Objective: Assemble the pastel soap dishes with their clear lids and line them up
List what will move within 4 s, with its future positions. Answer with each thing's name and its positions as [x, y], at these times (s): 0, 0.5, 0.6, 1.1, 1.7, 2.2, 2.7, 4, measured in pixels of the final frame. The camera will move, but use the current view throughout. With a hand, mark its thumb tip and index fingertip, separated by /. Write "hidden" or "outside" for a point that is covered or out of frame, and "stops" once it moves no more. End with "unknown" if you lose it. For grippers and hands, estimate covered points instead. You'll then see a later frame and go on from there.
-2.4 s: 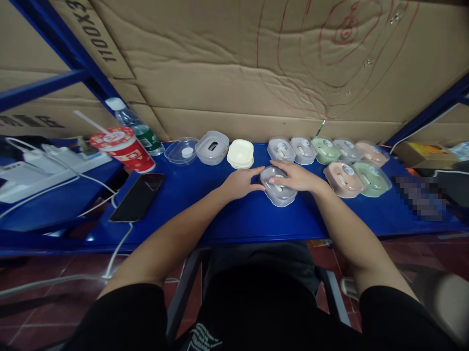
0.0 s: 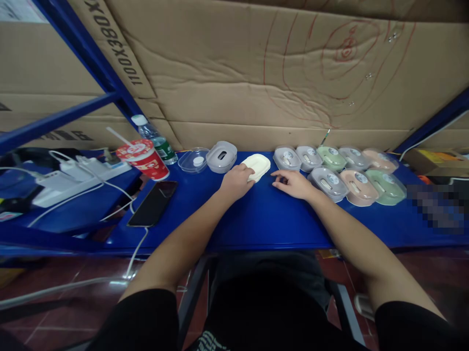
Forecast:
cream soap dish base: [255, 167] [257, 160] [263, 160] [271, 193] [267, 195] [267, 195] [267, 195] [268, 200]
gray slotted soap dish insert: [221, 156] [221, 156] [221, 156] [221, 156] [221, 156] [222, 155] [223, 156] [268, 194]
left hand: [252, 180]/[253, 174] [253, 178]/[254, 175] [257, 180]/[259, 176] [263, 212]/[262, 202] [248, 178]/[250, 174] [228, 168]/[225, 164] [227, 167]/[227, 164] [259, 182]/[251, 187]
right hand: [273, 185]/[269, 177] [275, 181]/[272, 171] [279, 171]/[278, 160] [280, 184]/[275, 178] [278, 189]/[273, 177] [276, 190]/[273, 179] [276, 190]/[273, 180] [281, 182]/[290, 191]

